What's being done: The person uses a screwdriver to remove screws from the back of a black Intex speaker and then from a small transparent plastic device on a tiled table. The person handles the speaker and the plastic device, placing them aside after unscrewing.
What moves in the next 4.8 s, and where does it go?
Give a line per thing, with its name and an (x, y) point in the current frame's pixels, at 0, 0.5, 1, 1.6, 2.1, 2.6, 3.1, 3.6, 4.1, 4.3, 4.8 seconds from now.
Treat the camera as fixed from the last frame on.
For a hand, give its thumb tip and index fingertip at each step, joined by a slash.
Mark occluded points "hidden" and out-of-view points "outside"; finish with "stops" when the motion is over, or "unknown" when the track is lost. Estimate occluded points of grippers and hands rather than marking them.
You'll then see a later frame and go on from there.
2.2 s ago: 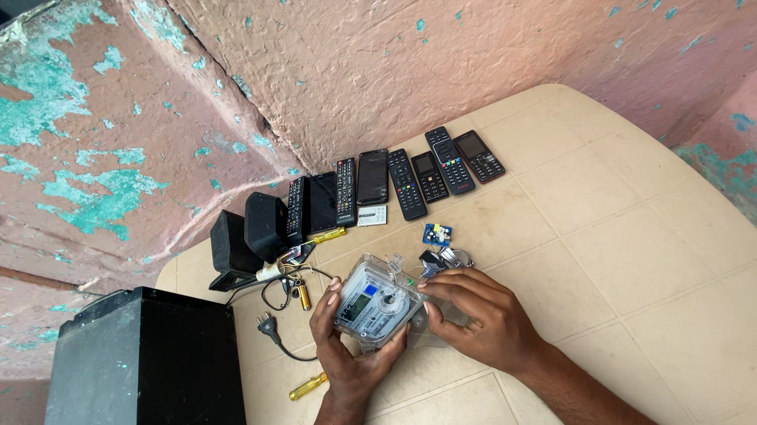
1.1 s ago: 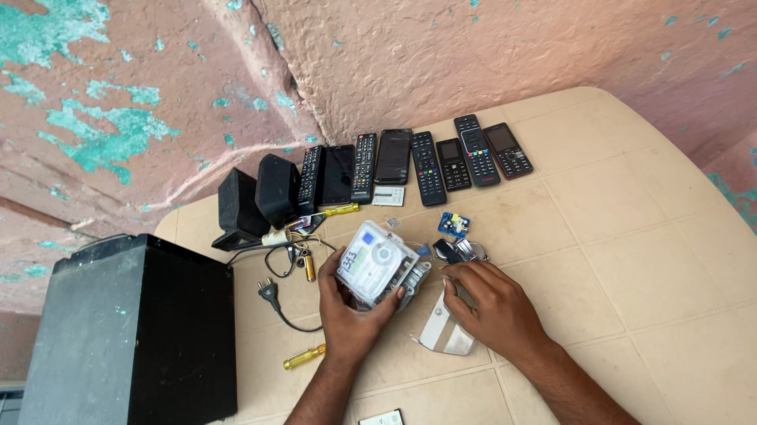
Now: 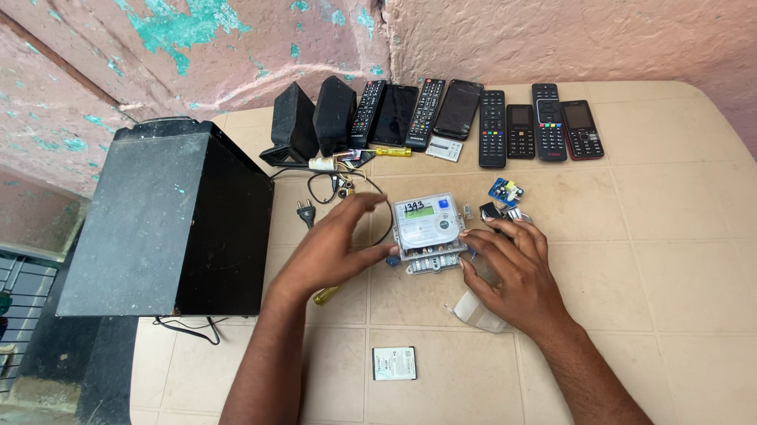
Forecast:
yellow-handled screwdriver: (326, 294) (349, 260) (381, 261) (392, 250) (390, 247) (399, 249) (399, 252) (405, 255) stops
left hand: (394, 256)/(377, 199) (342, 274)/(341, 264) (382, 269)/(390, 250) (403, 260)/(394, 246) (399, 256)/(392, 241) (411, 257)/(403, 242) (410, 259)/(404, 243) (419, 263)/(413, 243) stops
right hand: (463, 269)/(465, 240) (459, 265)/(462, 251) (469, 257)/(468, 246) (507, 227)/(527, 190) (501, 229)/(517, 197) (470, 253)/(480, 215) (454, 272)/(454, 255) stops

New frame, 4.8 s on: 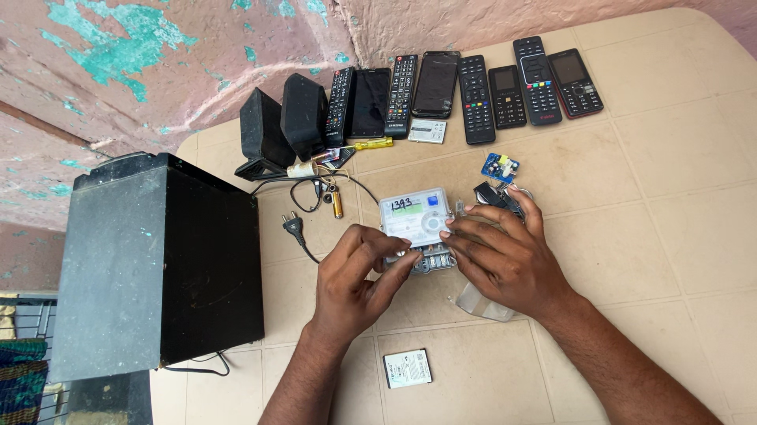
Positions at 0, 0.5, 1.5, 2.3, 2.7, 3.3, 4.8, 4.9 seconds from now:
yellow-handled screwdriver: (400, 254) (398, 253) (396, 252) (330, 236) (390, 255) (397, 257) (397, 263) hidden
left hand: (414, 259)/(402, 244) (411, 264)/(419, 244) (403, 256)/(395, 236) (322, 222)/(308, 214) (387, 252)/(377, 240) (400, 257)/(387, 244) (404, 266)/(400, 256) (406, 269)/(405, 256)
right hand: (453, 257)/(446, 242) (453, 257)/(448, 242) (454, 255)/(448, 240) (488, 219)/(484, 209) (487, 223)/(481, 211) (486, 224)/(479, 212) (452, 266)/(449, 252) (452, 266)/(449, 252)

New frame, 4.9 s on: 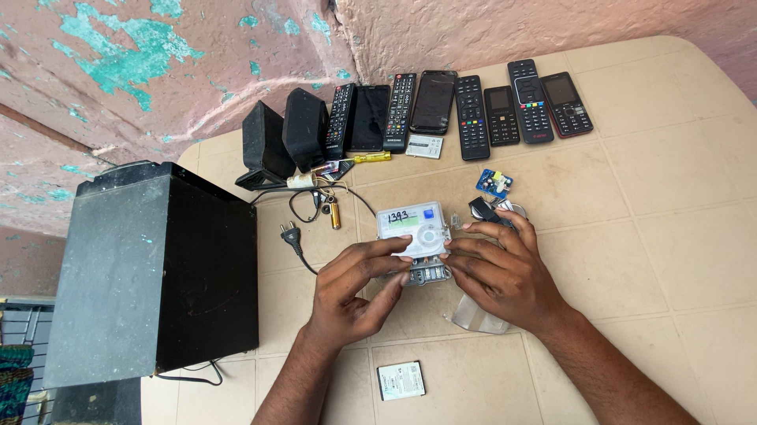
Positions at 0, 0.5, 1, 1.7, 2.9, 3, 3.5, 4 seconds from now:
left hand: (405, 278)/(404, 265) (408, 272)/(401, 258) (405, 273)/(400, 256) (385, 268)/(389, 255) (399, 276)/(394, 263) (402, 277)/(389, 260) (397, 273)/(391, 252) (398, 278)/(391, 263)

